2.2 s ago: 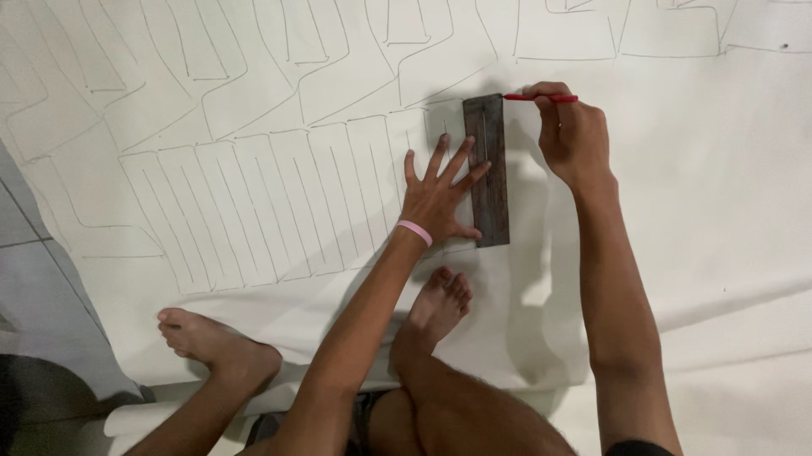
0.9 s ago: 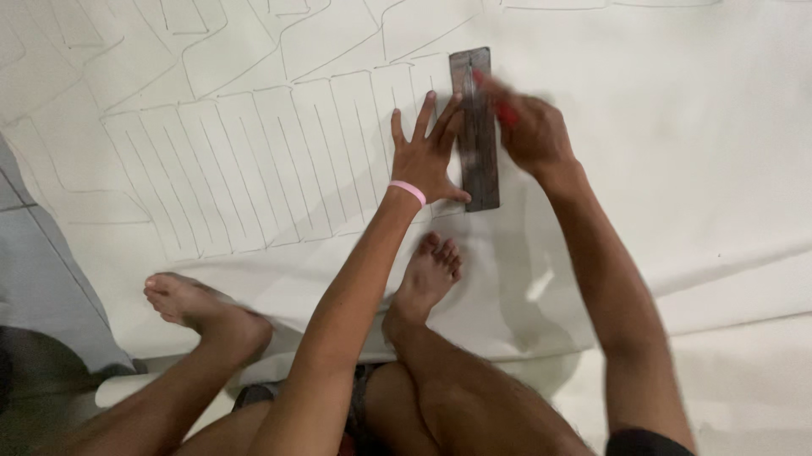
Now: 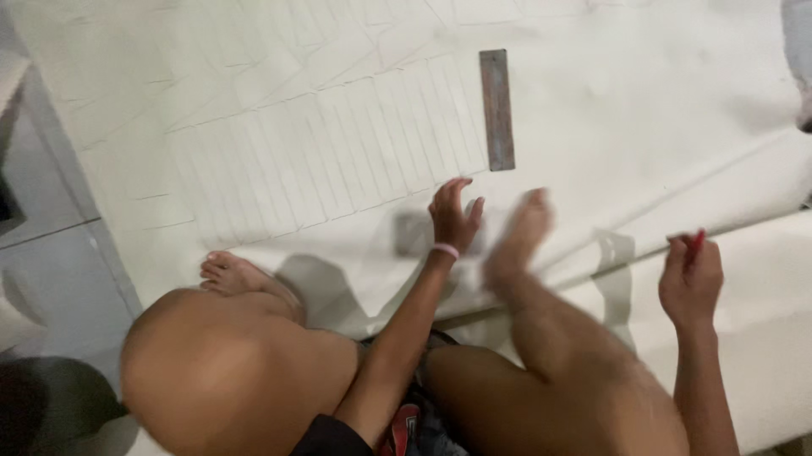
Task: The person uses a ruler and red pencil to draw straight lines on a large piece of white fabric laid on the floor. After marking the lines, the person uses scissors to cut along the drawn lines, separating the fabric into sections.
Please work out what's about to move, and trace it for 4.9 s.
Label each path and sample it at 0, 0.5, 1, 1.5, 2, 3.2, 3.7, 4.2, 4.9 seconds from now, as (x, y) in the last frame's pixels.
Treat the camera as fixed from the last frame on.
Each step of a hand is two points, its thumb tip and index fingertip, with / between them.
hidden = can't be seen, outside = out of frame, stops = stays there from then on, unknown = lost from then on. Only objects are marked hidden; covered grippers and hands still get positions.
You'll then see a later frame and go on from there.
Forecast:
dark rectangular slotted ruler: (497, 110) (497, 110) (490, 120) (483, 121) (490, 124) (499, 118) (508, 121) (509, 122) (536, 122)
red pencil: (694, 250) (547, 127) (541, 141) (536, 143) (541, 145) (545, 28) (558, 183) (538, 78) (604, 143)
left hand: (488, 196)/(472, 172) (484, 133)/(474, 113) (499, 152)/(479, 94) (497, 155)/(479, 93) (509, 167)/(482, 99) (507, 165)/(509, 87) (518, 173)/(519, 91) (521, 173)/(502, 96) (551, 172)/(546, 98)
right hand: (677, 246)/(672, 247) (526, 165)/(529, 114) (524, 180)/(516, 134) (519, 180)/(511, 139) (528, 180)/(519, 139) (543, 29)/(536, 28) (565, 189)/(552, 174) (542, 87)/(535, 69) (607, 147)/(594, 133)

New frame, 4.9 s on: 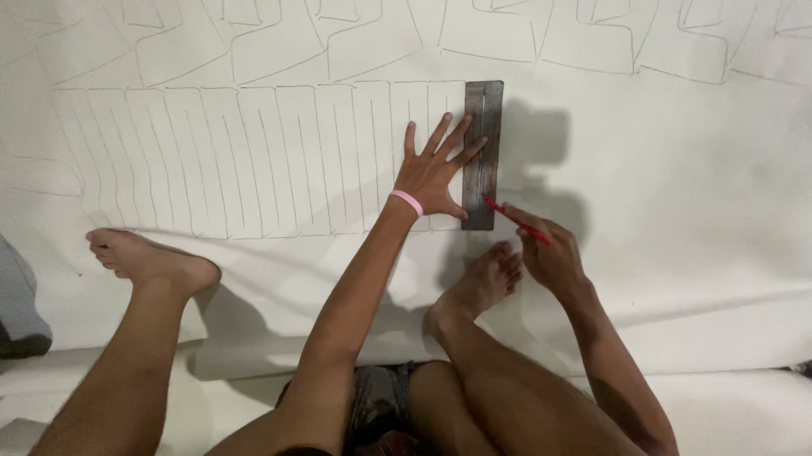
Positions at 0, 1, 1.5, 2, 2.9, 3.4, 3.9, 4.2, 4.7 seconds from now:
dark rectangular slotted ruler: (481, 156) (484, 159) (486, 161) (486, 165) (473, 162) (504, 163) stops
red pencil: (519, 222) (551, 130) (523, 96) (509, 259) (484, 203) (548, 228) (555, 224) (571, 190) (531, 99)
left hand: (464, 225)/(486, 140) (464, 229)/(485, 145) (464, 231)/(487, 148) (465, 234)/(488, 151) (457, 227)/(464, 134) (486, 227)/(509, 146) stops
right hand: (523, 226)/(510, 207) (553, 130)/(543, 119) (522, 99)/(514, 93) (514, 262)/(502, 236) (487, 192)/(470, 178) (553, 232)/(541, 214) (559, 226)/(551, 213) (574, 187)/(560, 182) (533, 102)/(523, 102)

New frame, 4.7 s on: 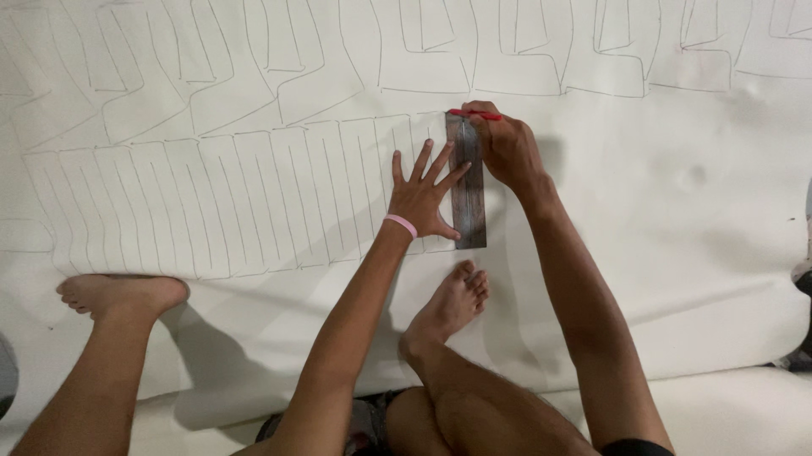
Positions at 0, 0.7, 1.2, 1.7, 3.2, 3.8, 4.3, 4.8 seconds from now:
dark rectangular slotted ruler: (467, 180) (468, 178) (467, 176) (468, 176) (496, 174) stops
red pencil: (476, 114) (505, 271) (512, 259) (508, 261) (552, 224) (561, 201) (520, 116) (538, 121)
left hand: (455, 245)/(468, 165) (456, 246)/(470, 163) (456, 245)/(471, 161) (455, 244)/(470, 162) (485, 244)/(500, 161) stops
right hand: (478, 117)/(469, 117) (502, 273)/(493, 255) (520, 262)/(502, 247) (511, 266)/(499, 248) (554, 223)/(545, 211) (564, 198)/(555, 190) (524, 119)/(513, 125) (539, 125)/(532, 117)

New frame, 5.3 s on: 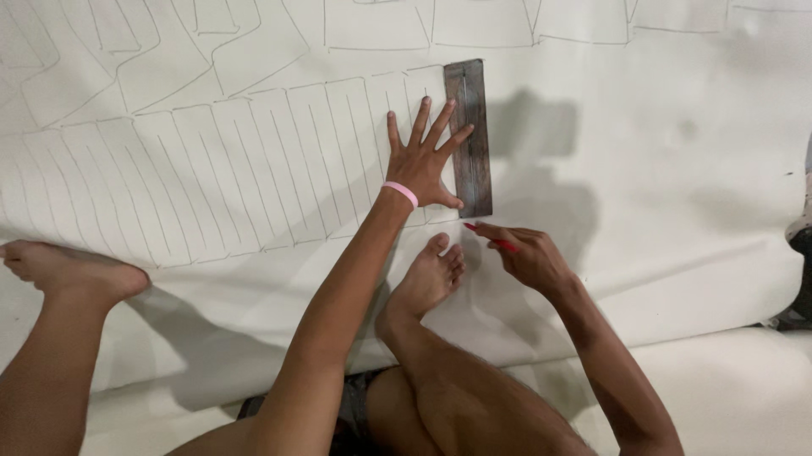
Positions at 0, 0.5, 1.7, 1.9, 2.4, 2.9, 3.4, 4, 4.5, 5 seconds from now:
dark rectangular slotted ruler: (469, 138) (469, 139) (503, 134) (502, 134) (502, 135) (505, 134) (504, 132) (506, 131) (513, 115) (513, 115)
red pencil: (492, 238) (519, 149) (566, 196) (572, 190) (543, 74) (557, 57) (542, 234) (551, 119) (537, 251) (475, 230)
left hand: (457, 214)/(470, 126) (458, 215)/(461, 121) (489, 212)/(505, 122) (489, 212)/(504, 123) (488, 211)/(504, 123) (490, 211)/(507, 124) (490, 209)/(506, 121) (491, 207)/(491, 123) (479, 204)/(475, 125) (133, 270)/(80, 259)
right hand: (499, 242)/(481, 224) (513, 146)/(499, 131) (573, 193)/(559, 186) (580, 186)/(565, 179) (546, 79)/(529, 72) (560, 56)/(547, 61) (541, 239)/(531, 224) (553, 120)/(543, 102) (522, 233)/(511, 220) (442, 206)/(445, 200)

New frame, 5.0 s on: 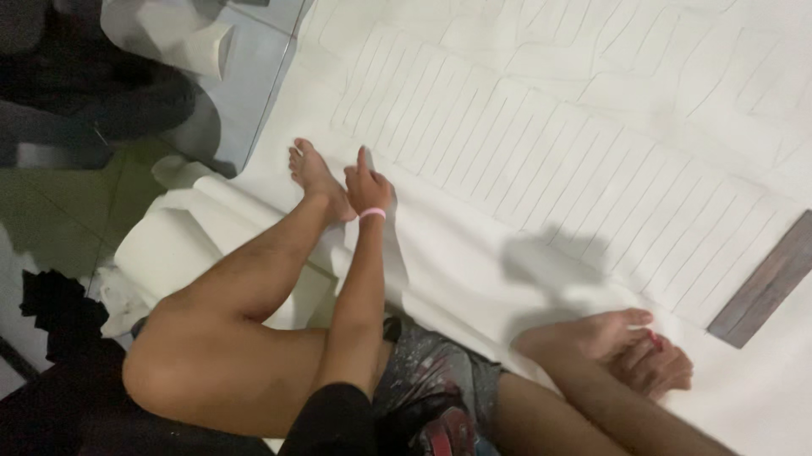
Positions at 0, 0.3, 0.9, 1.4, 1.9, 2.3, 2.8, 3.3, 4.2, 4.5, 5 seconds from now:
dark rectangular slotted ruler: (774, 279) (774, 279) (774, 279) (774, 279) (774, 279) (774, 279) (774, 279) (774, 279) (795, 293) stops
red pencil: (656, 343) (654, 338) (655, 338) (652, 341) (687, 342) (690, 343) (808, 418) outside (791, 359) (791, 361) (798, 362)
left hand: (378, 166)/(361, 134) (398, 172)/(401, 141) (476, 214)/(496, 198) (552, 250)/(577, 242) (585, 276)/(627, 267) (587, 281)/(630, 264) (696, 294)/(713, 246) (735, 339)/(777, 281) (721, 321)/(780, 253) (722, 324)/(782, 254) (719, 333)/(780, 255)
right hand: (635, 302)/(648, 299) (640, 326)/(658, 324) (646, 335)/(667, 331) (642, 328)/(663, 323) (674, 321)/(709, 309) (669, 321)/(697, 300) (786, 392)/(799, 379) (746, 388)/(796, 363) (719, 361)/(769, 319) (716, 363)/(765, 320) (720, 361)/(771, 322)

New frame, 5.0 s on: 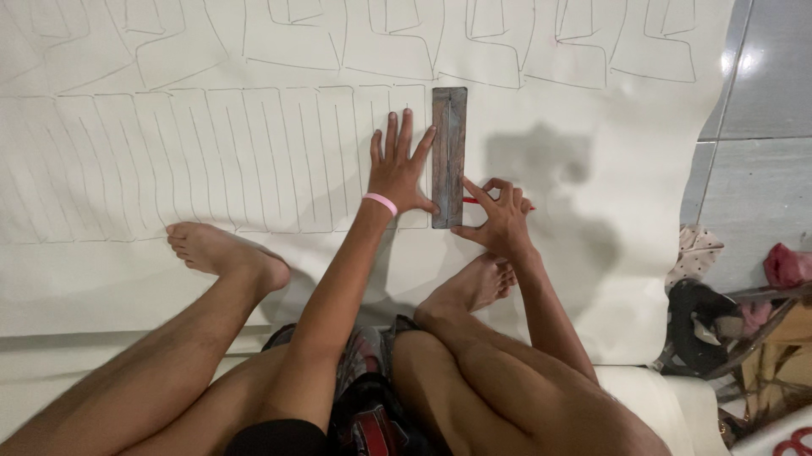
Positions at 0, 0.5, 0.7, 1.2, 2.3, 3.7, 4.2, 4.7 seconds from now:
dark rectangular slotted ruler: (448, 158) (449, 156) (448, 155) (447, 150) (447, 159) (480, 159) stops
red pencil: (495, 203) (447, 202) (438, 211) (451, 86) (465, 254) (513, 224) (532, 215) (537, 202)
left hand: (434, 216)/(431, 128) (508, 244)/(505, 243) (499, 249)/(501, 260) (457, 182)/(462, 155) (438, 218)/(451, 151) (466, 222)/(482, 150) stops
right hand: (455, 234)/(463, 183) (452, 212)/(447, 210) (449, 223)/(436, 226) (447, 93)/(438, 106) (471, 261)/(457, 246) (514, 227)/(505, 213) (535, 218)/(526, 205) (540, 203)/(532, 192)

